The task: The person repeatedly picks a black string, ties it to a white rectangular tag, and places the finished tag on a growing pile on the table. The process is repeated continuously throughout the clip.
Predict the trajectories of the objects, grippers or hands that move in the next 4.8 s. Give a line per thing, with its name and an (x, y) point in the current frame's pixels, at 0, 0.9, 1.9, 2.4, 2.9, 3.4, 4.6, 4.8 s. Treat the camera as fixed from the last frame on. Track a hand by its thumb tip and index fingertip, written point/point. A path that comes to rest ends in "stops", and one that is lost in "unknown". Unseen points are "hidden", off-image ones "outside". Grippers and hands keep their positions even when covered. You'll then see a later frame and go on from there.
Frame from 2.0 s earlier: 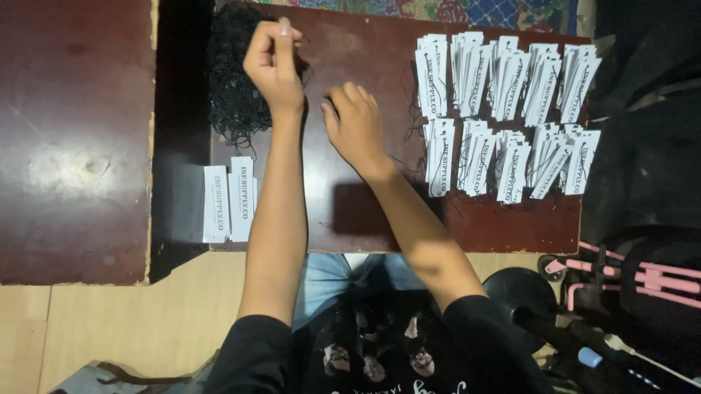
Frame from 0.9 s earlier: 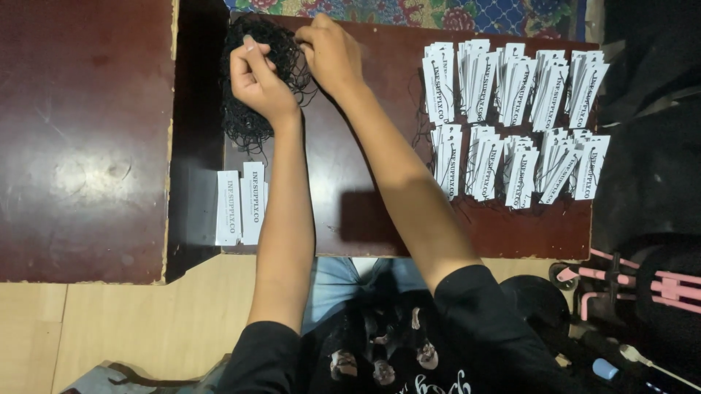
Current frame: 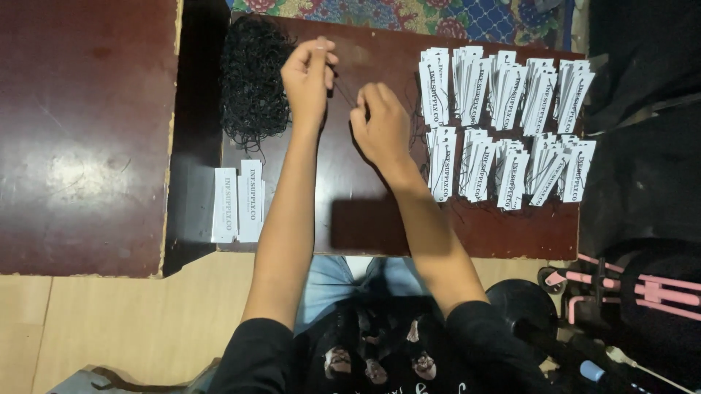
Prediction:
white paper tag: (251, 200) (251, 200) (266, 149) (381, 97) (379, 95) (380, 94) (359, 77) (361, 76)
black string: (344, 94) (353, 99) (368, 79) (374, 71) (377, 81) (378, 80) (362, 76) (362, 75)
left hand: (320, 44)/(333, 47) (374, 81)/(367, 83) (370, 76)/(371, 76) (373, 75)/(378, 72) (375, 80)/(380, 80) (379, 81)/(383, 82) (340, 51)/(344, 51) (341, 51)/(346, 50)
right hand: (364, 108)/(365, 108) (343, 115)/(343, 116) (272, 138)/(270, 127) (387, 86)/(388, 67) (383, 88)/(377, 78) (383, 83)/(379, 80) (379, 104)/(376, 108) (366, 102)/(370, 91)

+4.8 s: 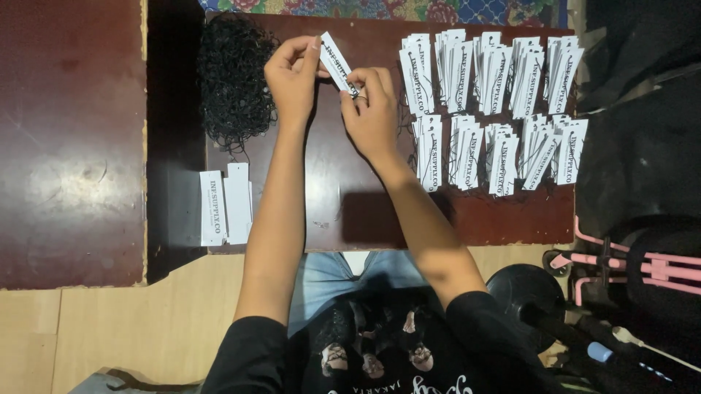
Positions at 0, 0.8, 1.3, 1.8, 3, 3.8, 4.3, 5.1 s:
white paper tag: (338, 67) (341, 64) (463, 120) (435, 154) (430, 157) stops
black string: hidden hidden hidden hidden (297, 87) (290, 80) (344, 71) (332, 73)
left hand: (316, 42)/(321, 41) (312, 37)/(326, 43) (318, 35)/(331, 44) (299, 34)/(314, 46) (208, 49)/(254, 45) (228, 41)/(267, 52) (341, 59)/(331, 91) (317, 60)/(324, 61)
right hand: (346, 93)/(348, 82) (347, 90)/(349, 79) (450, 147)/(461, 137) (431, 173)/(441, 167) (316, 104)/(317, 92) (305, 81)/(302, 79) (349, 72)/(347, 71) (342, 84)/(341, 86)

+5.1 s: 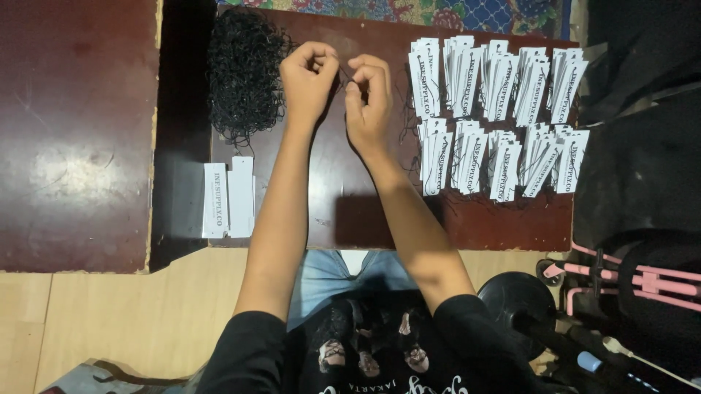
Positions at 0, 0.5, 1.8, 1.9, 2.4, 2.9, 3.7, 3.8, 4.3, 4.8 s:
white paper tag: (241, 197) (241, 197) (241, 197) (241, 197) (241, 197) (240, 200) (376, 73) (379, 76) (376, 76) (370, 79)
black string: (345, 72) (341, 78) (339, 77) (342, 76) (353, 96) (353, 96) (355, 83) (357, 84) (359, 95) (360, 98)
left hand: (330, 59)/(337, 60) (313, 51)/(316, 53) (329, 52)/(334, 53) (339, 57)/(341, 59) (344, 61)/(345, 66) (343, 60)/(344, 69) (346, 55)/(347, 59) (349, 56)/(349, 60) (359, 65)/(365, 64) (363, 66)/(369, 69)
right hand: (355, 83)/(354, 85) (366, 93)/(362, 93) (351, 90)/(347, 92) (344, 86)/(340, 90) (241, 182)/(247, 159) (259, 168)/(245, 158) (369, 74)/(373, 66) (369, 75)/(375, 64) (362, 76)/(367, 64) (372, 71)/(369, 65)

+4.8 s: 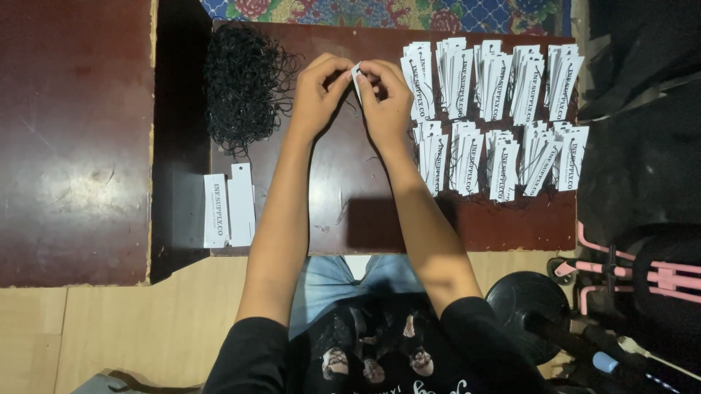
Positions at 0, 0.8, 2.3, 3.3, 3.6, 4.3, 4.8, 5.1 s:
white paper tag: (358, 84) (352, 83) (342, 69) (521, 108) (519, 162) (503, 169) (492, 169) (492, 169)
black string: (350, 103) (354, 76) (343, 70) hidden hidden hidden (492, 171) (492, 171)
left hand: (351, 71)/(358, 74) (338, 61)/(341, 64) (322, 51)/(329, 52) (325, 45)/(333, 57) (327, 47)/(334, 57) (313, 43)/(323, 50) (292, 43)/(304, 48) (296, 45)/(307, 50)
right hand: (361, 75)/(357, 70) (369, 77)/(364, 78) (344, 94)/(348, 78) (493, 136)/(510, 129) (513, 183)/(523, 176) (488, 161)/(497, 159) (324, 115)/(321, 93) (319, 104)/(324, 101)

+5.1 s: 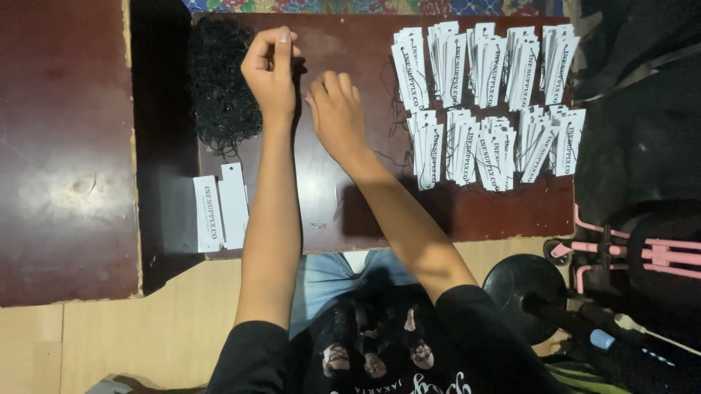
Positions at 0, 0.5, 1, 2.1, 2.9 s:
black string: (308, 96) (337, 72) (331, 73) (320, 66) (332, 79)
left hand: (283, 36)/(295, 41) (326, 52)/(329, 67) (322, 49)/(324, 78) (298, 44)/(303, 52) (331, 74)/(347, 66)
right hand: (310, 97)/(315, 94) (332, 85)/(327, 85) (323, 81)/(324, 80) (350, 65)/(353, 68) (346, 75)/(344, 71)

